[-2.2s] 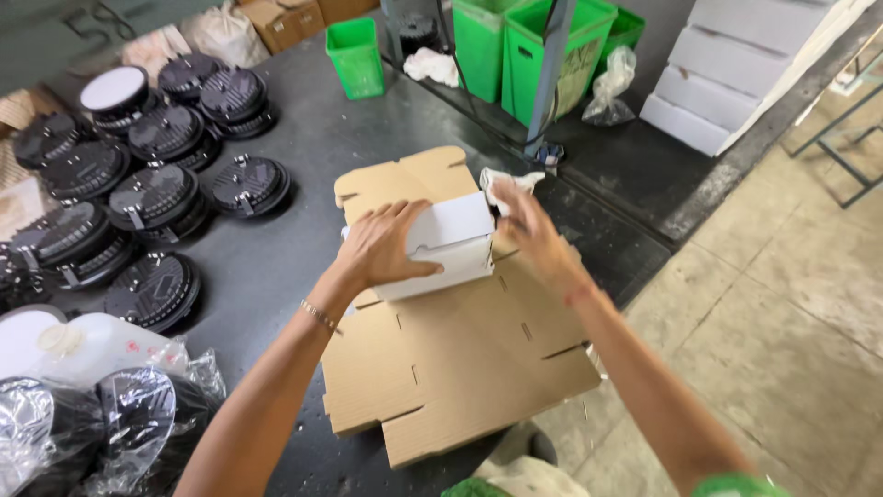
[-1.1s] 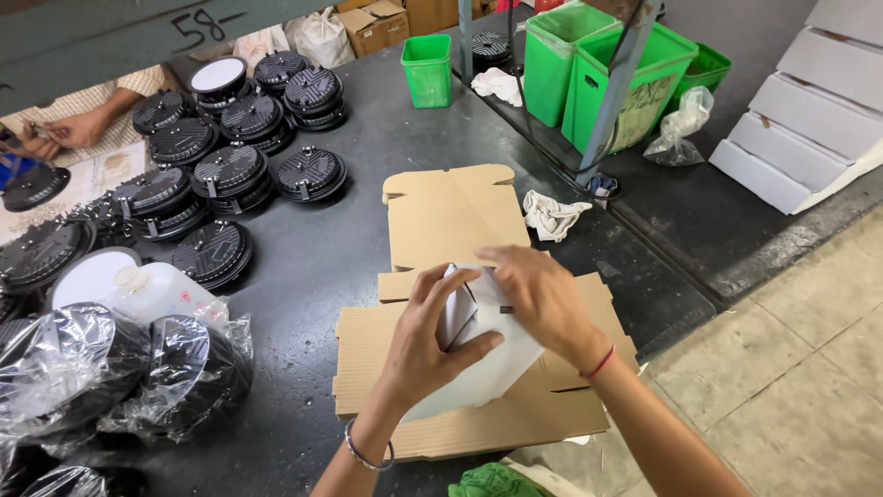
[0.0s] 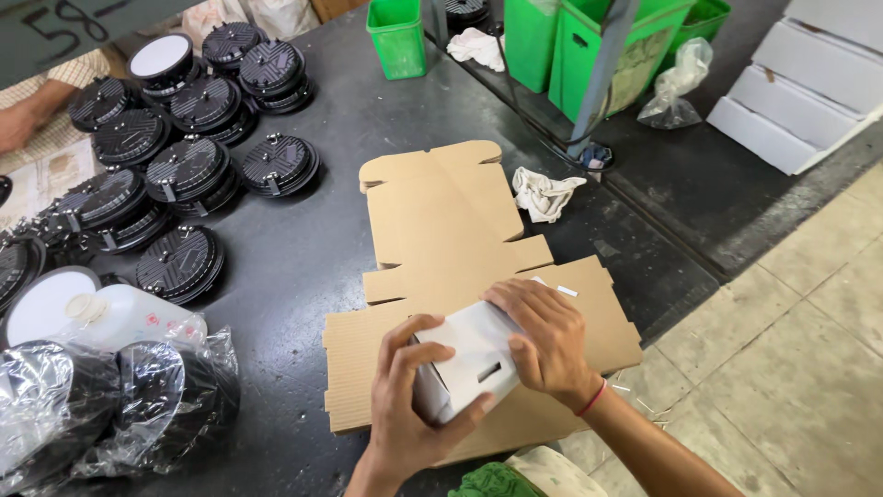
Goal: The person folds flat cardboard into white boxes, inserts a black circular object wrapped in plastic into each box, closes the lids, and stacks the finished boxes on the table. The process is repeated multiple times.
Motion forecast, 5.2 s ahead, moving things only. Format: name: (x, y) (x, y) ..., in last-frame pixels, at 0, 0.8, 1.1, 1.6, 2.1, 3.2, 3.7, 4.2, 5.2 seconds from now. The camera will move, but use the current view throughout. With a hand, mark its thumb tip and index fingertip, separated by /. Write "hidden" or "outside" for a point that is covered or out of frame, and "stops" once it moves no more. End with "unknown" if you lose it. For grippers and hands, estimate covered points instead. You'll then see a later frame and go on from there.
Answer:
white cardboard box: (476, 362) (468, 353) (467, 354) (509, 306) (554, 293) (875, 153) outside outside outside
left hand: (486, 394)/(444, 350) (522, 362)/(464, 314) (496, 350)/(469, 296) (492, 369)/(432, 259) (522, 334)/(465, 287) (873, 229)/(808, 138) outside outside (769, 61)/outside
right hand: (509, 331)/(494, 292) (489, 300)/(475, 282) (498, 279)/(474, 272) (577, 209)/(542, 214) (653, 216)/(613, 213) outside outside outside (690, 306)/(676, 316)

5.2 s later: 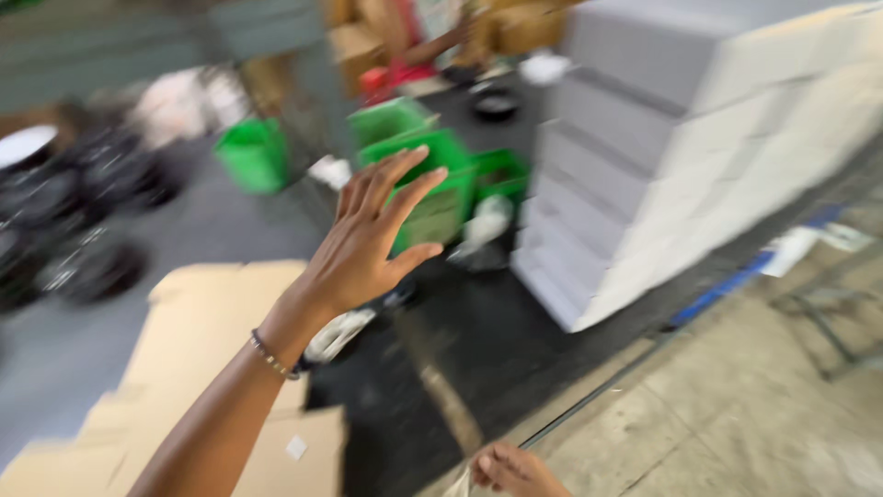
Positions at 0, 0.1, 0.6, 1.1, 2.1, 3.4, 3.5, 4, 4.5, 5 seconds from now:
foldable white and brown cardboard box: (200, 387) (200, 387) (224, 437) (170, 473) (178, 470) (175, 468) (165, 470) (129, 481) (204, 456) (198, 450)
left hand: (437, 254)/(438, 173) (333, 309)/(312, 237) outside outside outside outside outside outside/(110, 492) (163, 440)/(166, 436) (178, 444)/(178, 405)
right hand: (487, 459)/(479, 467) (462, 473)/(456, 483) outside/(384, 465) outside/(364, 482) (366, 446)/(426, 414) (356, 494)/(367, 460) outside/(346, 466) outside (303, 412)/(298, 418) (288, 426)/(301, 384)

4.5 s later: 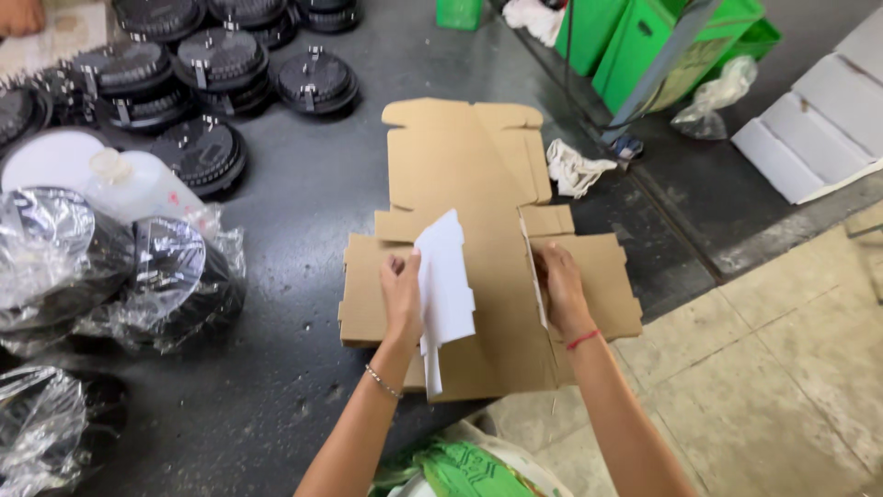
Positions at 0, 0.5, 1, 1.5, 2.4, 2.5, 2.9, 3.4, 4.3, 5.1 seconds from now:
foldable white and brown cardboard box: (483, 262) (475, 259) (474, 263) (473, 265) (480, 261) (478, 256) (480, 252) (494, 257) (494, 263) (514, 245)
left hand: (414, 251)/(396, 253) (429, 256)/(426, 223) (420, 221)/(426, 221) (320, 311)/(342, 314) (403, 384)/(401, 353) (328, 330)/(335, 305) (401, 194)/(424, 198) (402, 234)/(409, 231) (442, 268)/(405, 241) (489, 342)/(498, 297)
right hand: (550, 241)/(534, 248) (517, 255)/(528, 221) (515, 223)/(507, 229) (646, 290)/(609, 295) (516, 370)/(497, 356) (518, 360)/(500, 349) (521, 355)/(506, 347) (508, 363)/(485, 342) (481, 372)/(482, 358) (530, 332)/(519, 311)

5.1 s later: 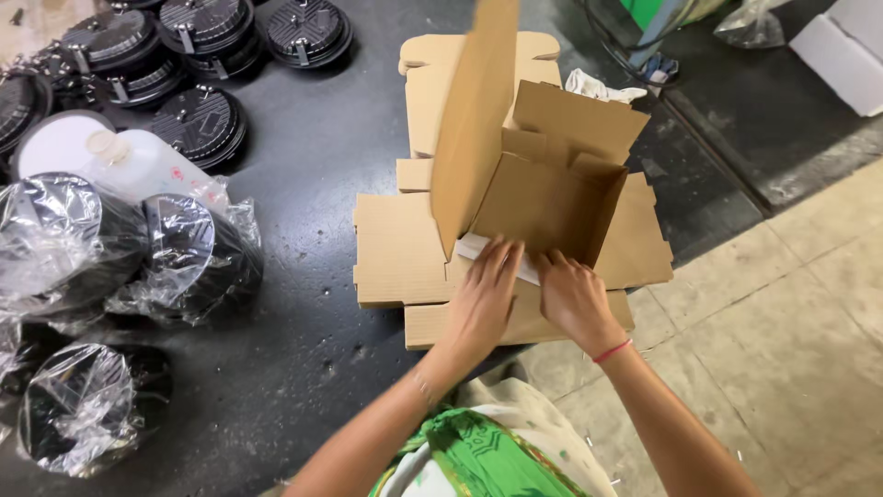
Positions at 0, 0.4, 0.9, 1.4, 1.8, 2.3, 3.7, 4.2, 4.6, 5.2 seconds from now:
foldable white and brown cardboard box: (531, 193) (544, 194) (555, 196) (560, 204) (523, 183) (546, 196) (548, 209) (536, 209) (534, 207) (529, 205)
left hand: (510, 296)/(515, 249) (516, 277)/(515, 243) (520, 279)/(513, 254) (512, 291)/(509, 261) (450, 179)/(446, 172) (511, 281)/(508, 278) (504, 271)/(503, 227) (521, 284)/(519, 255) (527, 291)/(511, 268) (527, 281)/(507, 281)
right hand: (553, 283)/(541, 262) (537, 281)/(549, 262) (541, 291)/(545, 272) (540, 308)/(550, 281) (547, 268)/(525, 246) (598, 281)/(586, 268) (583, 257)/(558, 235) (579, 316)/(536, 247) (541, 292)/(542, 255) (539, 289)/(540, 264)

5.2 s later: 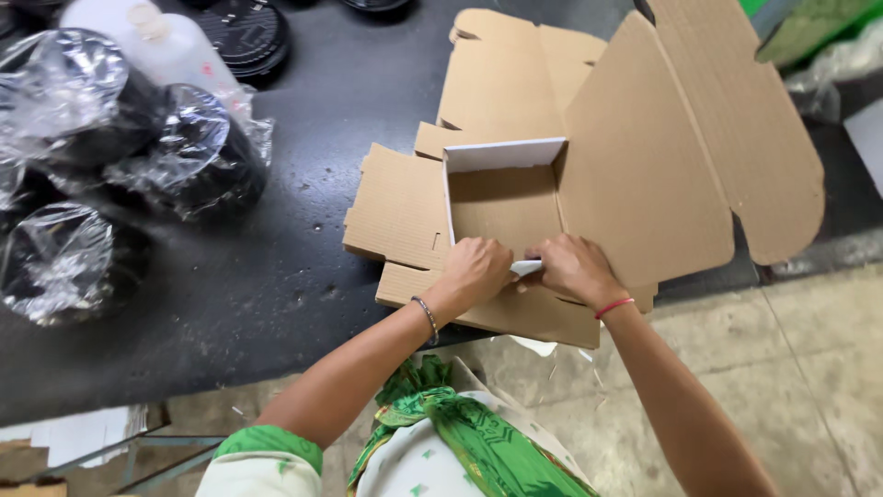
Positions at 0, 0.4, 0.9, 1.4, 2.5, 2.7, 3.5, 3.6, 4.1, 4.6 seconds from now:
foldable white and brown cardboard box: (538, 207) (539, 194) (542, 177) (513, 196) (500, 181) (491, 166) (489, 173) (493, 177) (494, 246) (497, 219)
black round object wrapped in plastic: (79, 99) (79, 99) (79, 99) (108, 96) (485, 206) (485, 202) (483, 207) (483, 207) hidden hidden
left hand: (513, 278)/(495, 273) (524, 276)/(528, 275) (405, 112)/(410, 83) (79, 54)/(65, 57) (499, 211)/(486, 159) (502, 204)/(479, 156) (435, 109)/(410, 72) (426, 141)/(417, 99) (435, 299)/(432, 233) (422, 229)/(401, 165)
right hand: (522, 288)/(530, 265) (571, 257)/(550, 253) (591, 186)/(573, 164) (523, 288)/(527, 262) (607, 186)/(610, 173) (586, 105)/(616, 73) (560, 120)/(574, 75) (574, 147)/(572, 103) (568, 298)/(554, 222) (579, 248)/(571, 199)

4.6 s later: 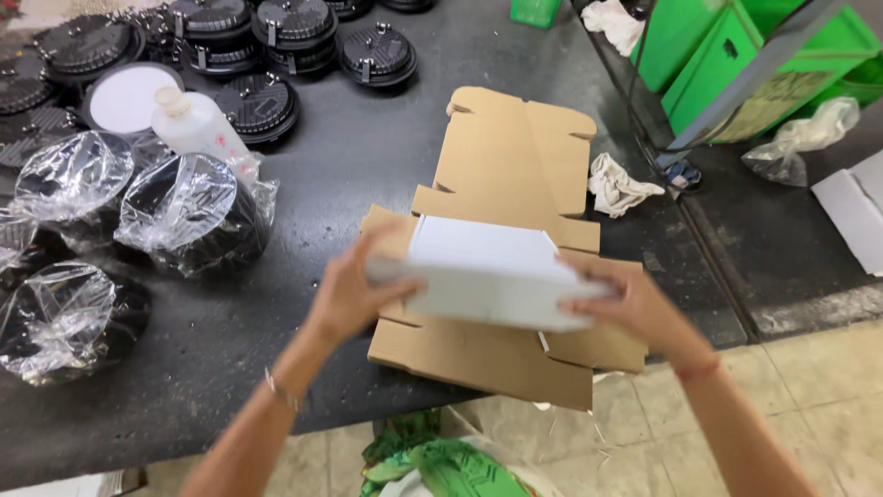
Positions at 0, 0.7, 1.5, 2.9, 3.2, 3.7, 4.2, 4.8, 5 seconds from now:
foldable white and brown cardboard box: (490, 276) (502, 206) (503, 216) (500, 239) (482, 233) (444, 227) (743, 240) (752, 232) (770, 227)
left hand: (417, 288)/(398, 228) (433, 142)/(419, 145) (452, 134)/(446, 134) (501, 190)/(494, 160) (482, 166)/(486, 115) (427, 240)/(425, 185) (703, 251)/(743, 219) (755, 297)/(775, 248) (775, 295)/(790, 241)
right hand: (569, 307)/(560, 259) (615, 174)/(609, 164) (597, 195)/(606, 175) (504, 197)/(530, 157) (506, 181)/(546, 136) (468, 176)/(501, 117) (802, 388)/(788, 371) (741, 438)/(727, 428) (729, 427)/(715, 417)

